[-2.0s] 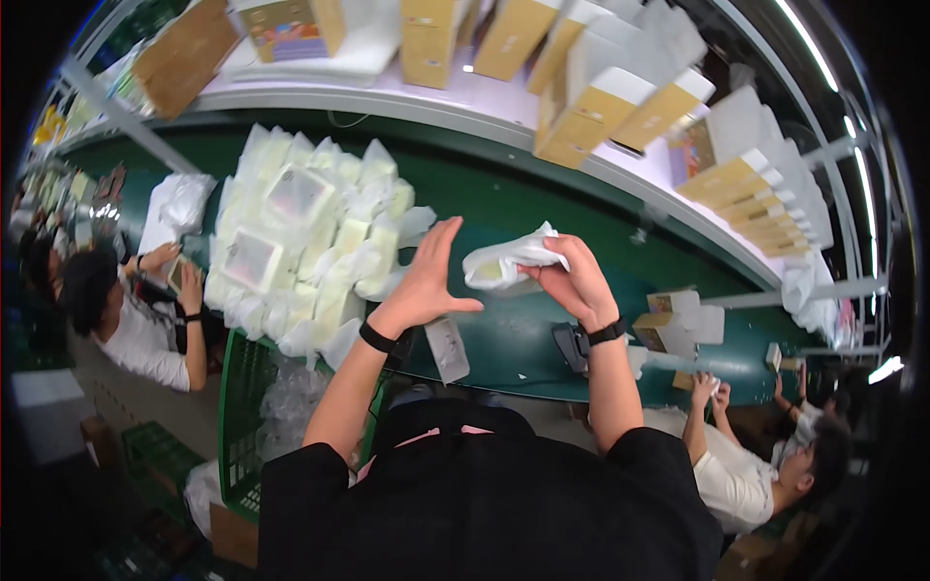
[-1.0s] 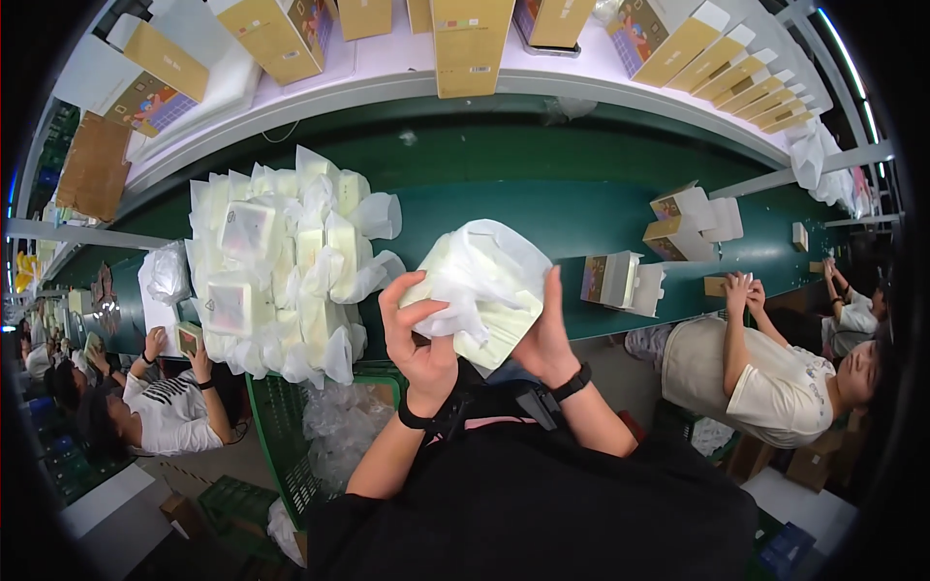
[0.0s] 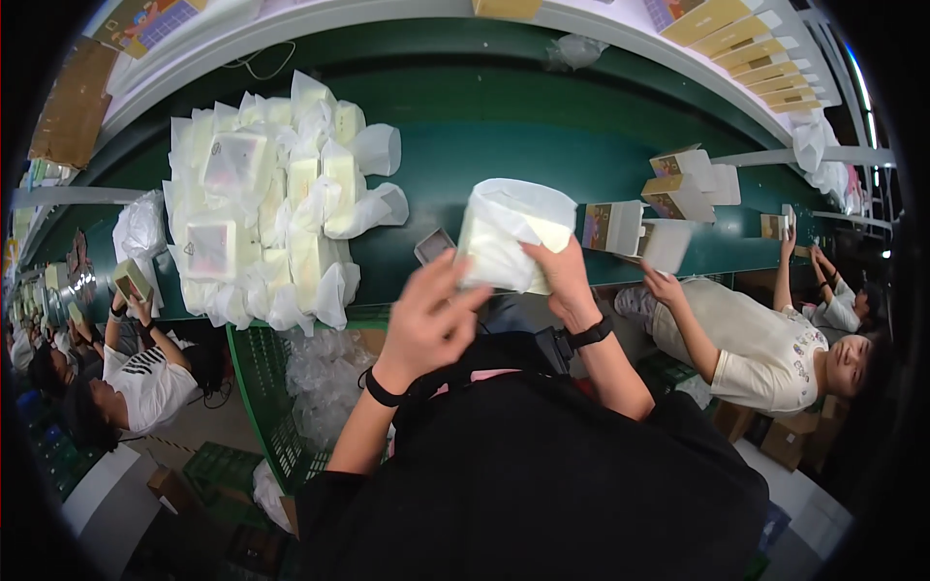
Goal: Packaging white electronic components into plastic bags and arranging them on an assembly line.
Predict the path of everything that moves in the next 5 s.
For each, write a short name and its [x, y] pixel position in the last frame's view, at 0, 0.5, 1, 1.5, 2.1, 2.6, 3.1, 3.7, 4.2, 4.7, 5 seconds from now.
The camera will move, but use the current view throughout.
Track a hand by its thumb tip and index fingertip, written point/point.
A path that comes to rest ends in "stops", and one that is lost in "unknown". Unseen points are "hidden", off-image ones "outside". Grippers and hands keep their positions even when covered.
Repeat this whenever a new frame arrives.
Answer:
white device in plastic bag: [514, 237] [459, 261] [447, 252] [461, 273] [483, 270] [498, 277] [557, 232] [624, 238] stops
white device in plastic bag: [340, 186] [340, 186] [340, 186] [340, 186] [340, 186] [340, 186] [340, 186] [340, 186] [340, 186] [347, 187] [419, 172]
small printed cardboard box: [434, 248] [427, 246] [430, 249] [458, 262] [474, 272] [493, 276] [542, 235] [603, 240] stops
small printed cardboard box: [677, 198] [677, 198] [677, 198] [677, 198] [677, 198] [677, 198] [677, 198] [667, 146] [417, 239] [440, 265] [439, 262]
left hand: [468, 307]/[471, 269] [450, 280]/[423, 252] [427, 259]/[418, 237] [437, 260]/[438, 247] [464, 257]/[455, 276] [472, 258]/[465, 267] [546, 196]/[535, 202] [591, 189]/[577, 184] [427, 255]/[411, 254] [441, 256]/[428, 262] [419, 245]/[389, 223]
right hand: [520, 240]/[529, 216] [472, 276]/[490, 236] [462, 275]/[468, 232] [473, 293]/[467, 256] [497, 286]/[491, 250] [502, 285]/[491, 270] [662, 264]/[668, 251] [676, 174]/[676, 175] [440, 263]/[429, 250] [384, 188]/[384, 190] [445, 152]/[430, 160]

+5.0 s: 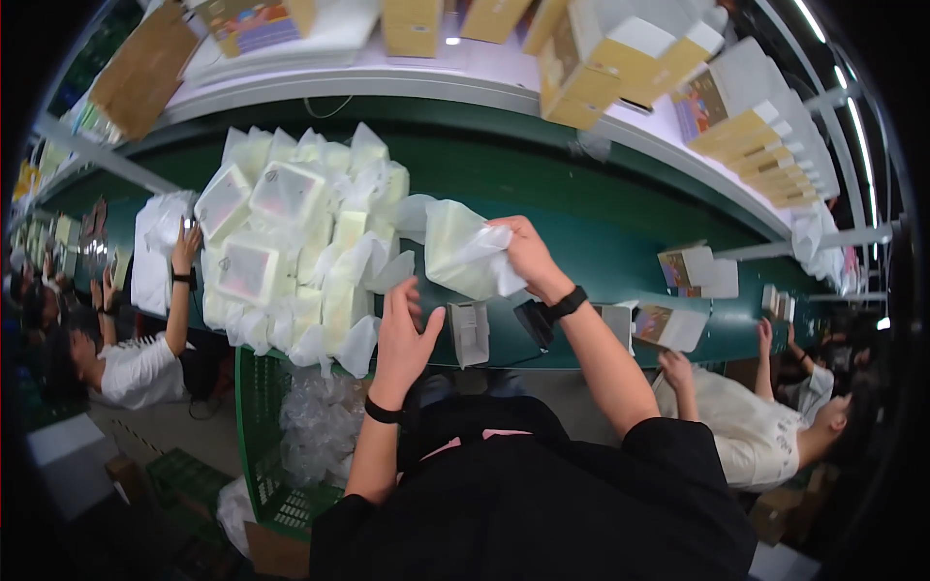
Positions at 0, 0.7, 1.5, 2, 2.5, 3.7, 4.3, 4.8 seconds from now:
white device in plastic bag: [465, 250] [581, 308] [495, 285] [569, 319] [503, 335] [550, 314] [633, 319] [635, 320]
small printed cardboard box: [468, 333] [468, 333] [468, 333] [468, 333] [460, 318] [542, 318] [629, 324] [629, 317]
small printed cardboard box: hidden hidden hidden hidden hidden [741, 283] [721, 275] [685, 255]
left hand: [449, 314]/[422, 288] [526, 279]/[532, 264] [441, 291]/[475, 276] [547, 358]/[560, 333] [469, 337]/[458, 344] [527, 318]/[517, 320] [618, 322]/[603, 325] [684, 260]/[648, 246]
right hand: [486, 234]/[472, 238] [635, 266]/[611, 270] [490, 363]/[508, 291] [565, 377]/[589, 313] [512, 357]/[538, 323] [609, 349]/[615, 342] [711, 277]/[717, 272] [685, 256]/[685, 260]

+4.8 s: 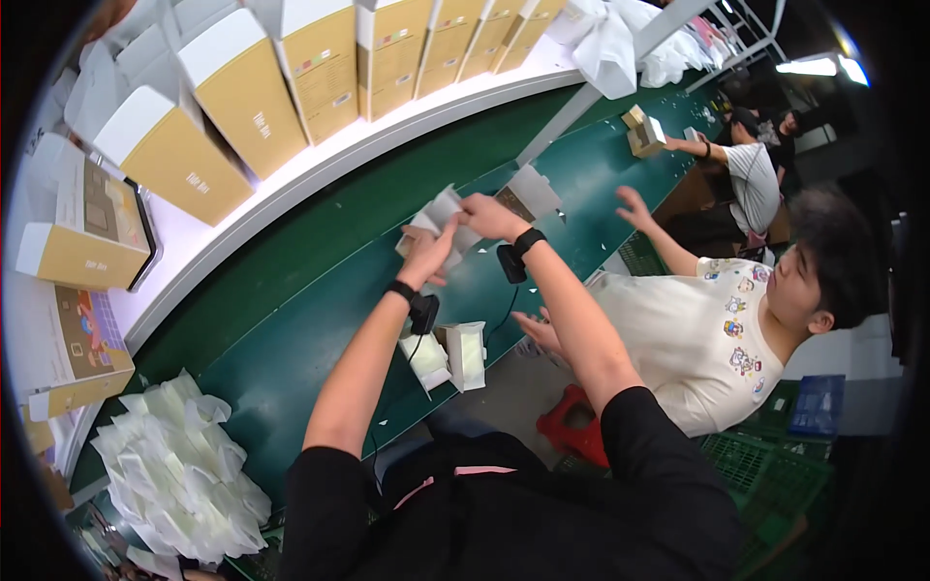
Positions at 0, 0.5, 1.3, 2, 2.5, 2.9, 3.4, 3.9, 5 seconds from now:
white device in plastic bag: hidden hidden hidden [275, 504] [298, 555] [335, 500] [347, 464] [294, 377] [318, 362]
small printed cardboard box: [538, 186] [463, 199] [297, 376] [297, 376] [297, 376] [297, 376] [297, 376] [294, 398] [304, 384]
small printed cardboard box: [523, 198] [440, 224] [270, 423] stops
small printed cardboard box: [440, 228] [410, 257] [257, 461] stops
left hand: [455, 224]/[414, 232] [413, 253]/[380, 247] [254, 429]/[238, 422] [251, 509]/[255, 500] [232, 572]/[220, 543] [339, 524]/[287, 478] [322, 480]/[298, 439] [297, 385]/[310, 404] [306, 384]/[320, 405]
right hand: [461, 209]/[469, 208] [470, 206]/[477, 201] [298, 376]/[297, 359] [310, 511]/[281, 491] [351, 557]/[312, 525] [372, 522]/[352, 474] [373, 488]/[343, 416] [316, 403]/[301, 354] [318, 355]/[327, 331]

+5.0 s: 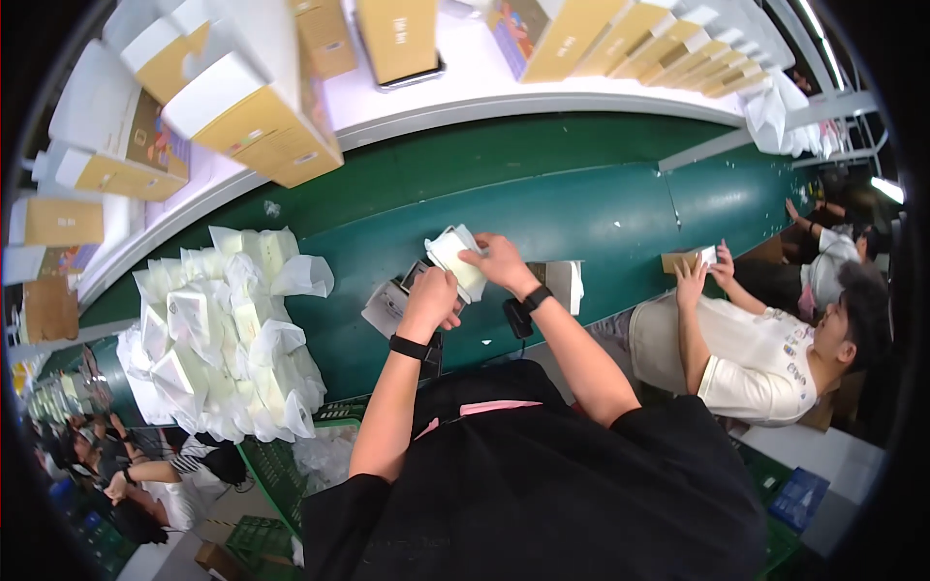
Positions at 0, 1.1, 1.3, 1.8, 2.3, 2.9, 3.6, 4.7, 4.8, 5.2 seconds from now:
white device in plastic bag: [458, 260] [448, 265] [460, 259] [462, 273] [475, 274] [541, 265] [575, 328] [544, 328] [548, 323] [558, 307]
small printed cardboard box: [453, 270] [467, 263] [464, 261] [459, 278] [474, 282] [520, 237] [497, 251] [413, 244] [422, 246] [455, 243]
left hand: [451, 272]/[452, 298] [429, 282]/[407, 273] [463, 273]/[429, 229] [448, 270]/[438, 259] [464, 272]/[454, 264] [500, 269]/[490, 237] [545, 342]/[582, 279] [390, 230]/[389, 229] [398, 244]/[398, 240] [485, 263]/[493, 237]
right hand: [466, 252]/[476, 236] [460, 299]/[459, 278] [462, 301]/[461, 280] [466, 294]/[468, 255] [494, 304]/[483, 252] [546, 302]/[558, 234] [626, 303]/[573, 289] [565, 326]/[554, 302] [571, 325]/[558, 304] [581, 306]/[562, 290]

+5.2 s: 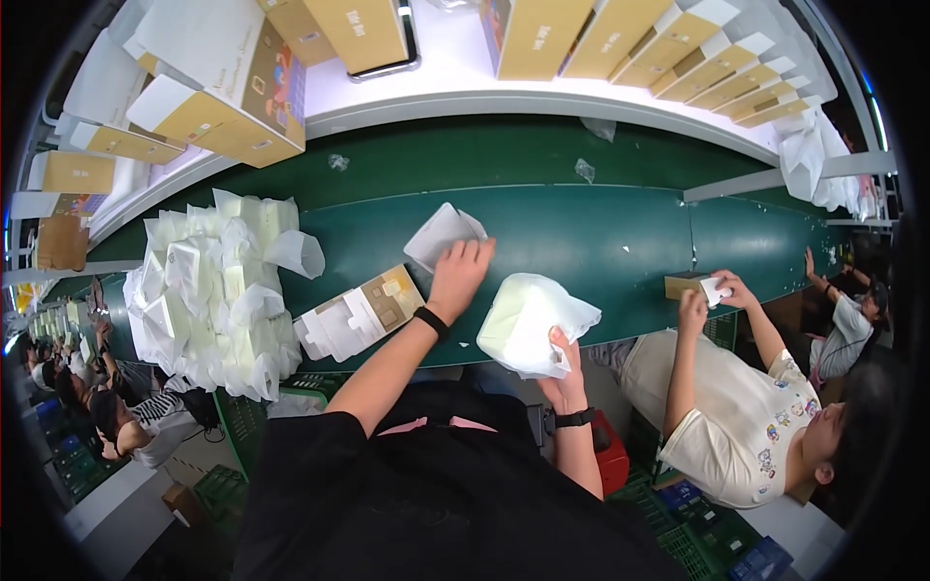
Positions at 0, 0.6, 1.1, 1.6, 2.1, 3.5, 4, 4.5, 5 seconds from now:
white device in plastic bag: [532, 324] [528, 302] [492, 267] [509, 258] [598, 257] [608, 277] [608, 277] hidden hidden
white device in plastic bag: hidden hidden hidden hidden hidden [448, 281] [436, 347] [448, 398] [440, 296]
small printed cardboard box: [445, 238] [480, 267] [483, 296] [498, 271] [580, 265] [683, 299] stops
small printed cardboard box: [371, 308] [371, 308] [371, 308] [371, 308] [371, 308] [371, 308] [371, 308] [371, 308] [402, 309]
left hand: [473, 263]/[486, 239] [466, 263]/[460, 246] [480, 277]/[484, 261] [511, 286]/[507, 260] [480, 288]/[483, 275] [377, 291]/[366, 266] [407, 306]/[441, 291] [433, 364]/[413, 325] [401, 316]/[388, 281]
right hand: [556, 328]/[545, 307] [546, 308]/[560, 290] [505, 291]/[540, 253] [511, 270]/[530, 228] [598, 263]/[621, 240] [459, 254]/[438, 245] [449, 335]/[463, 295] [459, 373]/[454, 343] [448, 294]/[468, 265]

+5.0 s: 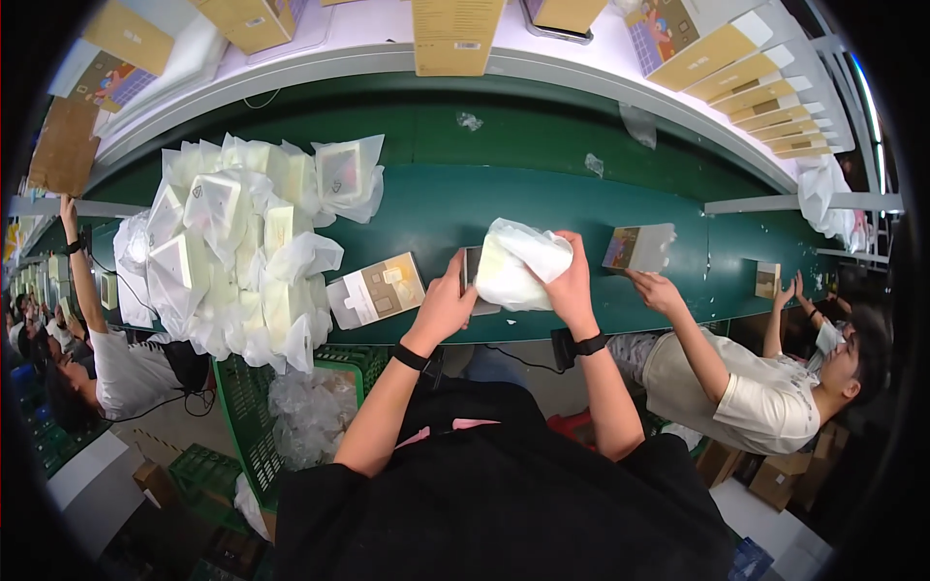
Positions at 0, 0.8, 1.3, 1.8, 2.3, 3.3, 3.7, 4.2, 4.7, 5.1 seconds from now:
white device in plastic bag: [520, 266] [495, 275] [548, 272] hidden hidden hidden hidden hidden hidden hidden
white device in plastic bag: [344, 174] [344, 174] [344, 174] [344, 174] [344, 174] [400, 175] [552, 232] [533, 282] [468, 357] [460, 346]
small printed cardboard box: [474, 276] [469, 275] [527, 272] [605, 265] stops
small printed cardboard box: [375, 290] [375, 290] [375, 290] [375, 290] [407, 284] [394, 303] stops
left hand: [471, 284]/[457, 247] [482, 293]/[462, 251] [543, 283]/[542, 246] [398, 275]/[387, 261] [434, 291]/[423, 285] [395, 301]/[390, 264] [507, 295]/[468, 191] [523, 293]/[494, 227] [457, 337]/[459, 309] [434, 320]/[445, 301]
right hand: [530, 264]/[551, 238] [492, 263]/[512, 227] [536, 315]/[557, 262] [630, 282]/[658, 264] [394, 206]/[399, 184] [419, 151]/[409, 157] [607, 162]/[573, 165] [705, 262]/[659, 237] [488, 304]/[483, 273] [462, 373]/[460, 343]

